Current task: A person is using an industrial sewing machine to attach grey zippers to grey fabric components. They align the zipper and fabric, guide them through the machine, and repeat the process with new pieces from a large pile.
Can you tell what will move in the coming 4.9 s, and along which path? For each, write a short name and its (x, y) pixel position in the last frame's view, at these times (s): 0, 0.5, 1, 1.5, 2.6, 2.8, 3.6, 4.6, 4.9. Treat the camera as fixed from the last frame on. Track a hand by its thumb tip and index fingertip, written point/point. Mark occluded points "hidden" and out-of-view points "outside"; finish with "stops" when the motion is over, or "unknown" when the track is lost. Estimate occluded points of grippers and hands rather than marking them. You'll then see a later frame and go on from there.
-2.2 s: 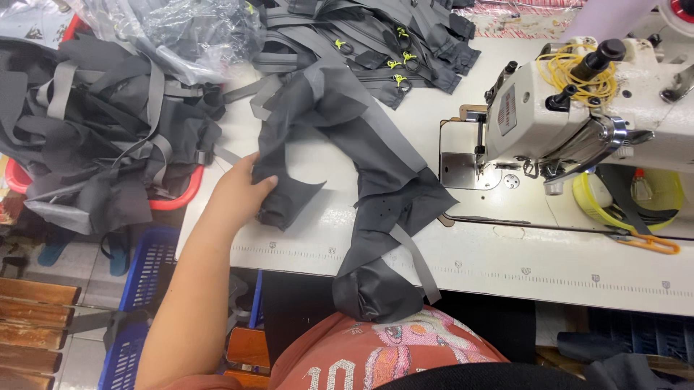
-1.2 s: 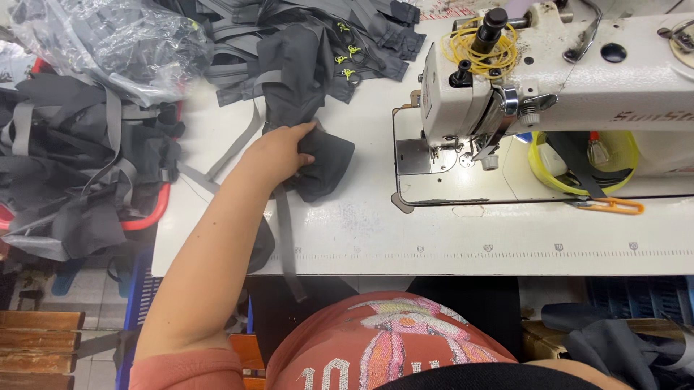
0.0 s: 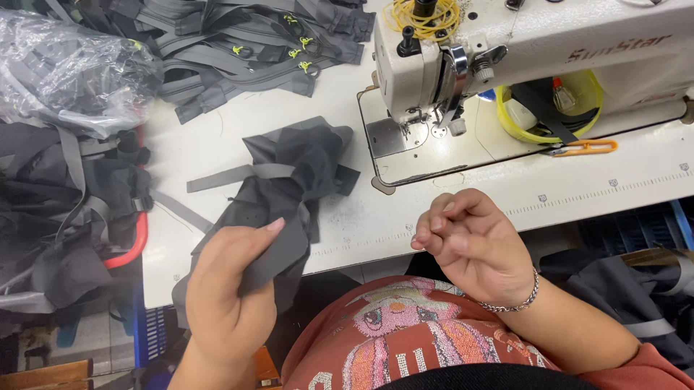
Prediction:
dark grey fabric piece with straps: (276, 200) (344, 205) (320, 200) (314, 196) (297, 129) (292, 132) (298, 154) (294, 146) (287, 135)
grey zipper with neon yellow pull: hidden hidden hidden hidden hidden hidden hidden outside (313, 129)
left hand: (253, 268)/(277, 234) (342, 223)/(330, 207) (345, 217)/(342, 199) (317, 253)/(306, 228) (381, 213)/(370, 177) (383, 235)/(359, 224) (310, 103)/(308, 111) outside (313, 168)/(321, 166)
right hand: (450, 245)/(453, 220) (432, 252)/(455, 225) (401, 226)/(402, 227) (414, 211)/(393, 204) (411, 191)/(406, 181) (372, 183)/(371, 182) (365, 162)/(385, 163) (353, 175)/(345, 170) (348, 178)/(343, 171)

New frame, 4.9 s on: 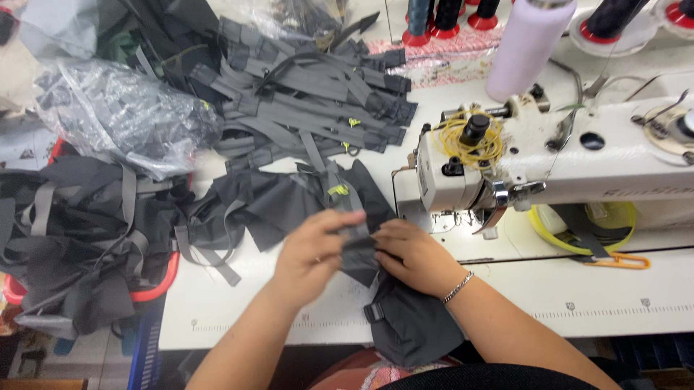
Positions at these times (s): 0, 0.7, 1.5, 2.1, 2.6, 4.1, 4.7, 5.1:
dark grey fabric piece with straps: (325, 211) (312, 215) (345, 228) (337, 241) (343, 237) (346, 246) (338, 280) (326, 283)
grey zipper with neon yellow pull: (352, 217) (343, 254) (336, 284) (301, 276) (379, 344) hidden hidden hidden
left hand: (347, 252)/(355, 253) (347, 266)/(328, 251) (326, 288)/(323, 255) (307, 293)/(288, 256) (355, 355)/(368, 337) (308, 329)/(318, 322) (321, 338)/(341, 326) (415, 365)/(414, 341)
right hand: (375, 257)/(371, 249) (371, 259)/(365, 237) (396, 258)/(388, 250) (375, 343)/(366, 338) (438, 288)/(425, 283) (425, 343)/(405, 327) (468, 319)/(458, 312) (423, 264)/(399, 263)

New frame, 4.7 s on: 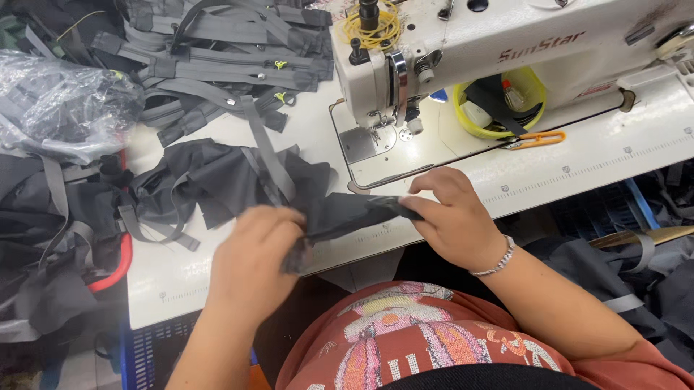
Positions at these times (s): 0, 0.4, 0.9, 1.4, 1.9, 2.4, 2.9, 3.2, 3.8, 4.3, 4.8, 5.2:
dark grey fabric piece with straps: (282, 195) (280, 214) (273, 200) (272, 195) (276, 197) (276, 198) (279, 237) (278, 233) (295, 219) (280, 216) stops
grey zipper with neon yellow pull: hidden hidden hidden hidden hidden hidden (310, 281) (310, 281) (310, 281) (310, 281) (318, 233) (325, 236)
left hand: (285, 263)/(299, 245) (381, 272)/(377, 254) (350, 203)/(336, 174) (331, 193)/(319, 161) (347, 211)/(337, 183) (328, 247)/(345, 235) (349, 169)/(334, 149) (355, 177)/(356, 171) (367, 166)/(368, 157) (359, 166)/(365, 156) (364, 157)/(357, 150) (366, 177)/(378, 164)
right hand: (414, 211)/(405, 206) (374, 185)/(351, 188) (375, 188)/(356, 189) (362, 183)/(357, 169) (369, 183)/(351, 172) (344, 236)/(335, 228) (372, 220)/(368, 188) (370, 210)/(368, 207) (391, 200)/(386, 197) (374, 203)/(377, 190) (369, 210)/(366, 195) (370, 216)/(368, 197)

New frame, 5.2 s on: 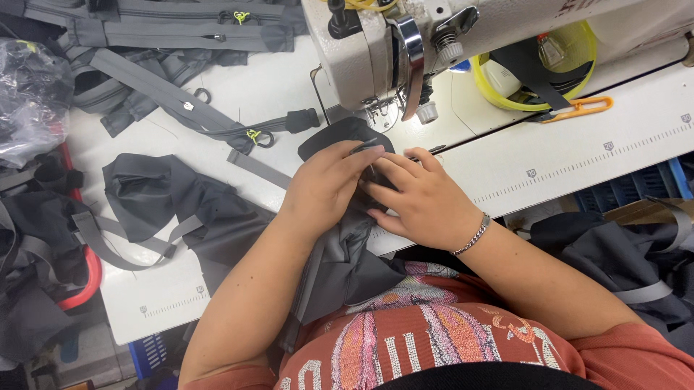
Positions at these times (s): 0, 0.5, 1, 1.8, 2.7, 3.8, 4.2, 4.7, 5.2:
dark grey fabric piece with straps: (260, 233) (265, 232) (259, 230) (250, 239) (254, 236) (257, 228) (292, 228) (250, 338) (250, 338)
grey zipper with neon yellow pull: (317, 249) (323, 254) (323, 245) (309, 232) (259, 227) (319, 247) (293, 284) outside hidden
left hand: (362, 170)/(377, 153) (368, 176)/(374, 160) (353, 183)/(367, 152) (332, 141)/(320, 134) (370, 182)/(366, 179) (371, 170)/(369, 160) (263, 147)/(258, 126) (266, 214)/(232, 166) (224, 283)/(179, 207)
right hand: (369, 213)/(365, 191) (369, 215)/(369, 195) (370, 216)/(363, 191) (366, 214)/(357, 190) (367, 227)/(371, 216) (383, 209)/(373, 186) (342, 178)/(344, 147) (283, 199)/(268, 215) (295, 218)/(266, 236)

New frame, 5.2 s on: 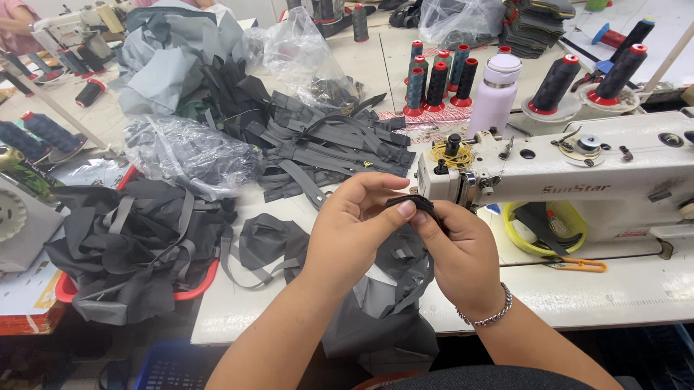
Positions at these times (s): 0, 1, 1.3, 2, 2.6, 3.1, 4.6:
dark grey fabric piece with straps: (363, 298) (363, 298) (363, 298) (348, 281) (347, 276) (347, 277) (349, 270)
grey zipper with neon yellow pull: (418, 265) (412, 277) (415, 272) (434, 309) (420, 311) (416, 312) (424, 293)
left hand: (413, 212)/(408, 190) (400, 219)/(398, 215) (383, 221)/(384, 219) (426, 252)/(420, 252) (428, 254)/(424, 255) (427, 253)/(425, 255) (422, 253)/(423, 251)
right hand: (425, 216)/(410, 222) (419, 224)/(399, 229) (426, 235)/(399, 229) (417, 302)/(426, 286) (428, 294)/(429, 287) (431, 279)/(427, 275) (439, 274)/(431, 271)

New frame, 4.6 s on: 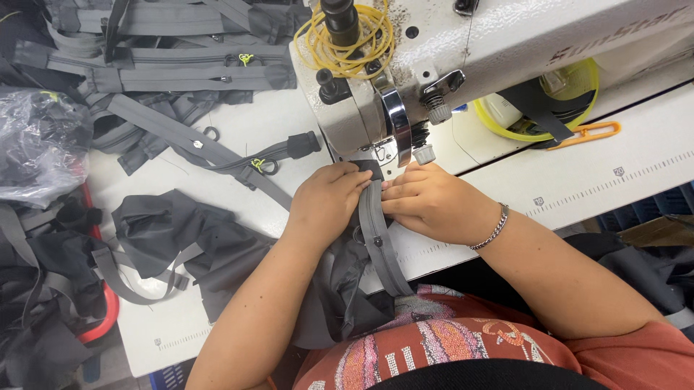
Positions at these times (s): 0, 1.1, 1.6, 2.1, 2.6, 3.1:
dark grey fabric piece with straps: (266, 260) (268, 259) (277, 254) (272, 251) (273, 244) (271, 242)
grey zipper with neon yellow pull: (377, 244) (383, 242) (393, 235) (396, 233) (398, 232) (398, 227)
left hand: (362, 187)/(364, 178) (365, 183)/(365, 175) (372, 173)/(373, 166) (371, 172)/(372, 166) (373, 170)/(371, 168) (370, 166)/(366, 166)
right hand: (391, 214)/(379, 215) (390, 215)/(386, 218) (398, 196)/(396, 197) (389, 188)/(382, 162) stops

